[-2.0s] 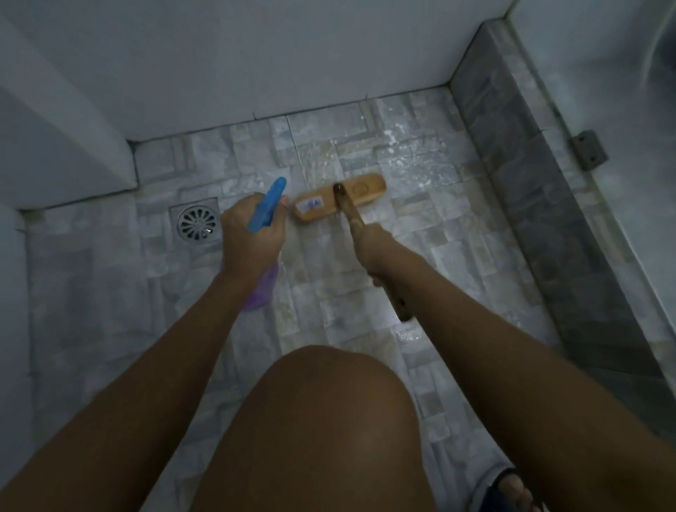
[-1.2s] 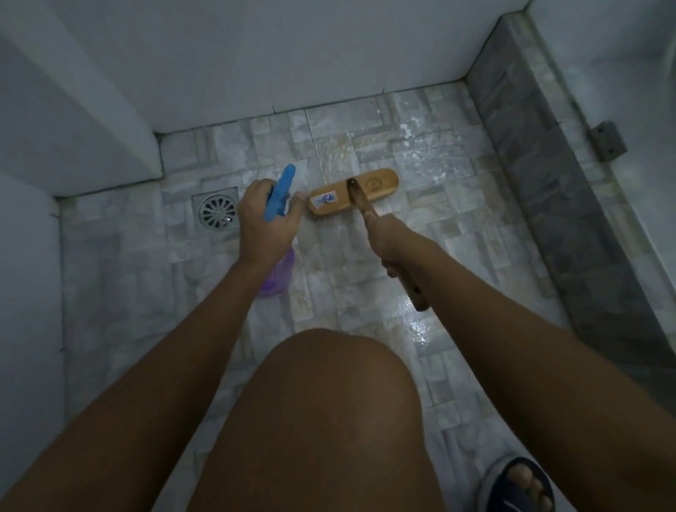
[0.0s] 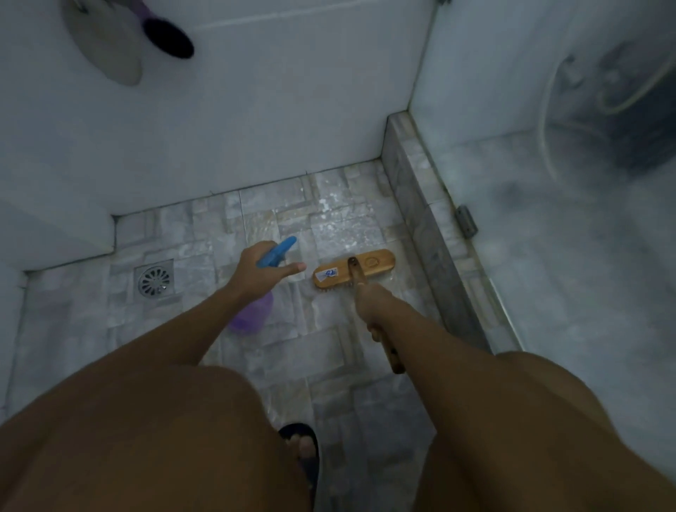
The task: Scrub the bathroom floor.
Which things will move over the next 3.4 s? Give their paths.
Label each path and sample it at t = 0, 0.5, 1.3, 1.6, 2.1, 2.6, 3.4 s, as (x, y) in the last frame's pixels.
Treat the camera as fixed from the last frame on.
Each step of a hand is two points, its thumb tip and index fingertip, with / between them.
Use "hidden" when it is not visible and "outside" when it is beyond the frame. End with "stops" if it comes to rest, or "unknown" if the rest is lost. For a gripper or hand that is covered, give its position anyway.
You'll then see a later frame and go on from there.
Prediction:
wooden long-handled scrub brush: (355, 269) (354, 220) (334, 211) (354, 229) (357, 225) (334, 201) (346, 224)
purple spray bottle with blue nozzle: (267, 262) (261, 236) (257, 226) (263, 227) (251, 225) (258, 220) (252, 220)
left hand: (301, 265)/(278, 269) (270, 219)/(264, 235) (271, 213)/(267, 221) (275, 214)/(269, 226) (263, 211)/(261, 222) (270, 209)/(265, 216) (262, 209)/(258, 215)
right hand: (364, 297)/(363, 304) (365, 250)/(366, 238) (348, 231)/(347, 244) (371, 252)/(371, 269) (374, 251)/(373, 263) (350, 224)/(351, 228) (360, 239)/(372, 263)

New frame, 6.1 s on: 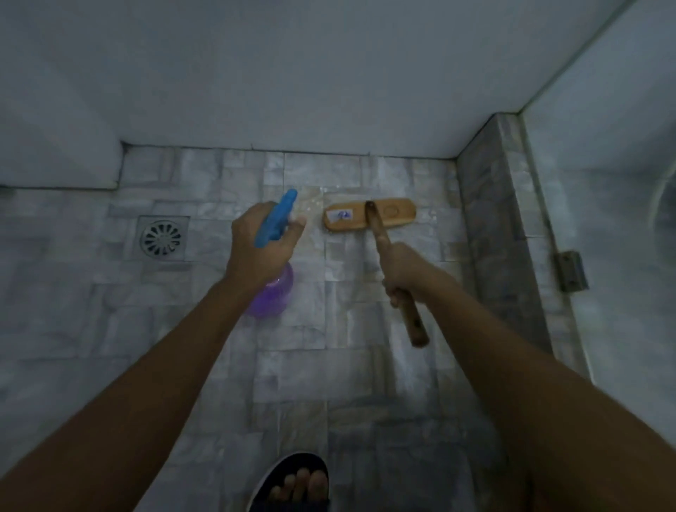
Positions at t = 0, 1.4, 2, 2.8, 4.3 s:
wooden long-handled scrub brush: (372, 215) (326, 244) (310, 247) (319, 160) (416, 235)
purple spray bottle with blue nozzle: (269, 232) (200, 214) (199, 206) (202, 205) (205, 197)
left hand: (298, 218)/(284, 231) (218, 189)/(211, 204) (212, 186)/(205, 195) (214, 187)/(210, 197) (219, 177)/(213, 194)
right hand: (381, 253)/(380, 255) (336, 271)/(341, 273) (324, 270)/(332, 285) (327, 189)/(324, 198) (430, 256)/(430, 268)

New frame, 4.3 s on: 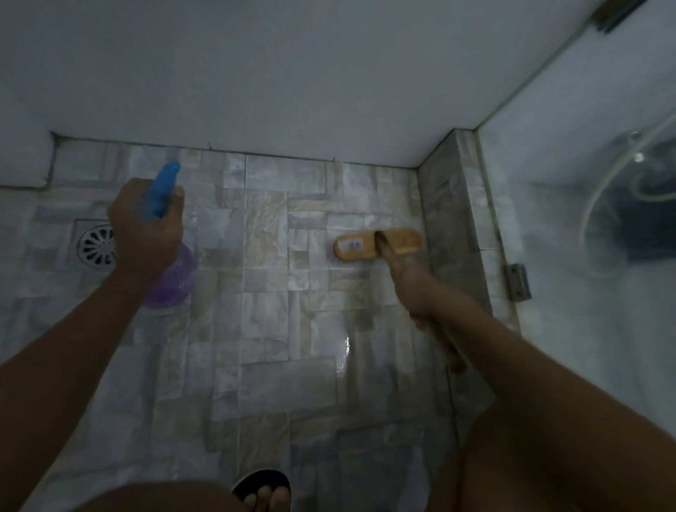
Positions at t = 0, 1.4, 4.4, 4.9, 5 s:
wooden long-handled scrub brush: (380, 245) (359, 165) (159, 176) (203, 181) (197, 180)
purple spray bottle with blue nozzle: (156, 205) (160, 192) outside outside outside
left hand: (172, 184)/(167, 201) (174, 183)/(170, 196) outside outside outside
right hand: (393, 266)/(393, 277) (359, 194)/(360, 198) (184, 176)/(217, 187) (229, 182)/(259, 192) (223, 181)/(253, 191)

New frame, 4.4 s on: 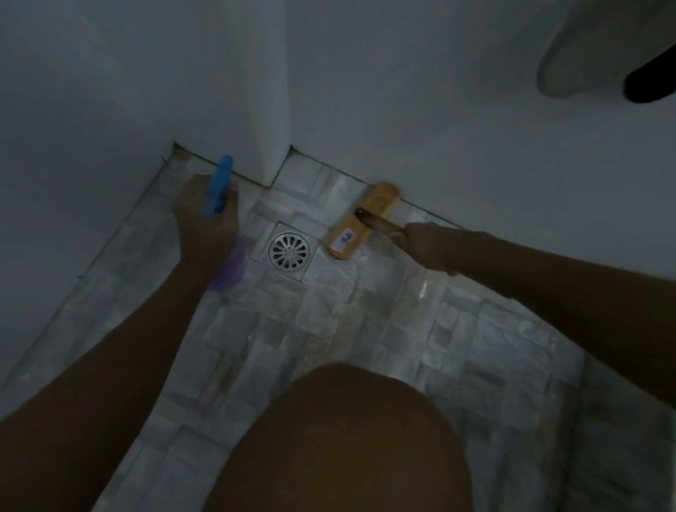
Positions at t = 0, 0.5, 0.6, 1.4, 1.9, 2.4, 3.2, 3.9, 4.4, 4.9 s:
wooden long-handled scrub brush: (365, 220) (395, 235) (391, 232) (366, 237) (346, 230) (308, 192) (289, 183) (461, 266) stops
purple spray bottle with blue nozzle: (214, 203) (212, 194) (206, 195) (213, 194) (220, 193) (218, 191) (220, 192) (327, 251) (339, 246) (337, 244)
left hand: (229, 181)/(225, 193) (227, 177)/(222, 189) (219, 175)/(216, 190) (228, 178)/(223, 189) (236, 181)/(229, 195) (237, 178)/(226, 191) (236, 182)/(225, 192) (352, 253)/(335, 251) (367, 246)/(347, 250) (361, 243)/(341, 249)
right hand: (389, 230)/(406, 246) (420, 247)/(439, 263) (415, 244)/(434, 261) (389, 251)/(408, 267) (369, 243)/(388, 259) (329, 208)/(345, 223) (314, 206)/(322, 219) (478, 288)/(483, 310) stops

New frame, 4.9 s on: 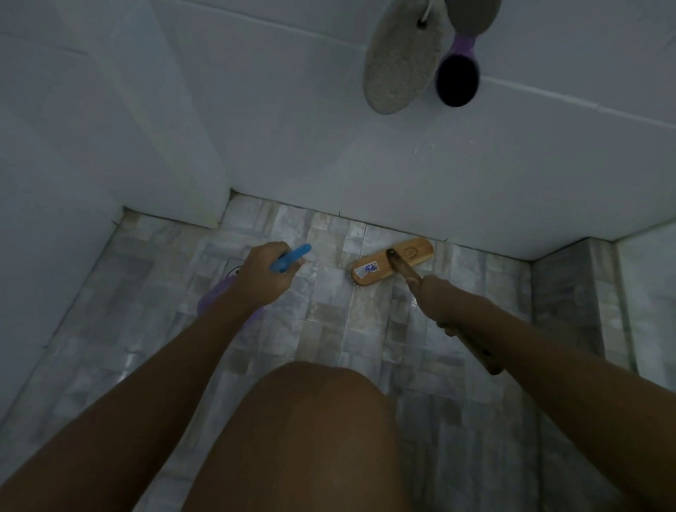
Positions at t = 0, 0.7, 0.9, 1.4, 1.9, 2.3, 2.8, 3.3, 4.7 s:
wooden long-handled scrub brush: (394, 261) (393, 265) (340, 251) (354, 291) (252, 291) (179, 328) (148, 375) (121, 367) (167, 286)
purple spray bottle with blue nozzle: (278, 266) (206, 250) (196, 256) (220, 244) (123, 334) (21, 448) outside outside outside
left hand: (300, 261)/(283, 270) (223, 233)/(217, 245) (207, 236)/(206, 246) (226, 229)/(218, 236) (159, 312)/(139, 331) (33, 408)/(28, 437) outside outside outside/(3, 358)
right hand: (409, 278)/(420, 297) (414, 277)/(428, 293) (356, 259)/(377, 275) (379, 301)/(399, 316) (275, 305)/(288, 308) (208, 342)/(223, 343) (172, 382)/(203, 381) (156, 374)/(180, 373) (190, 295)/(208, 307)

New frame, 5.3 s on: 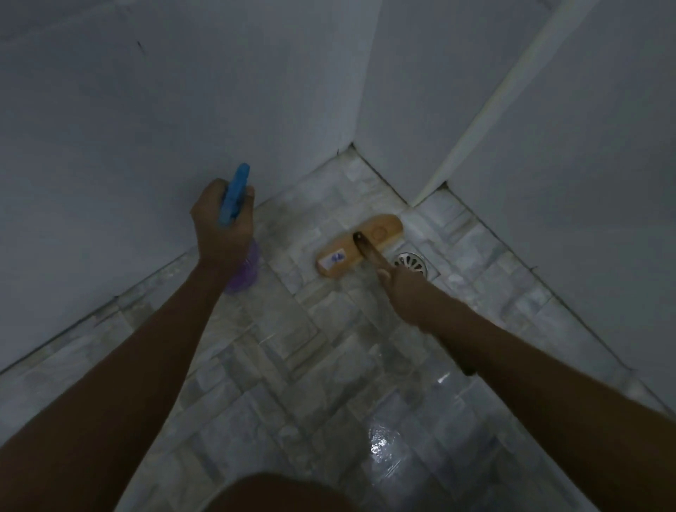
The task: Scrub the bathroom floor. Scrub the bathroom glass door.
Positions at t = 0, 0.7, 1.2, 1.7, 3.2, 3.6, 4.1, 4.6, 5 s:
wooden long-handled scrub brush: (361, 245) (463, 281) (496, 293) (474, 240) (555, 332) (554, 343) outside hidden hidden
purple spray bottle with blue nozzle: (230, 209) (335, 238) (407, 242) (372, 221) (470, 275) (502, 264) outside hidden hidden
left hand: (247, 188)/(236, 211) (362, 229)/(337, 237) (441, 237)/(406, 251) (395, 199)/(381, 219) (502, 275)/(487, 275) (544, 257)/(510, 271) outside unknown
right hand: (379, 272)/(389, 290) (477, 310)/(479, 332) (507, 316)/(502, 343) (480, 275)/(475, 282) (541, 371)/(514, 384) (542, 371)/(515, 387) outside unknown

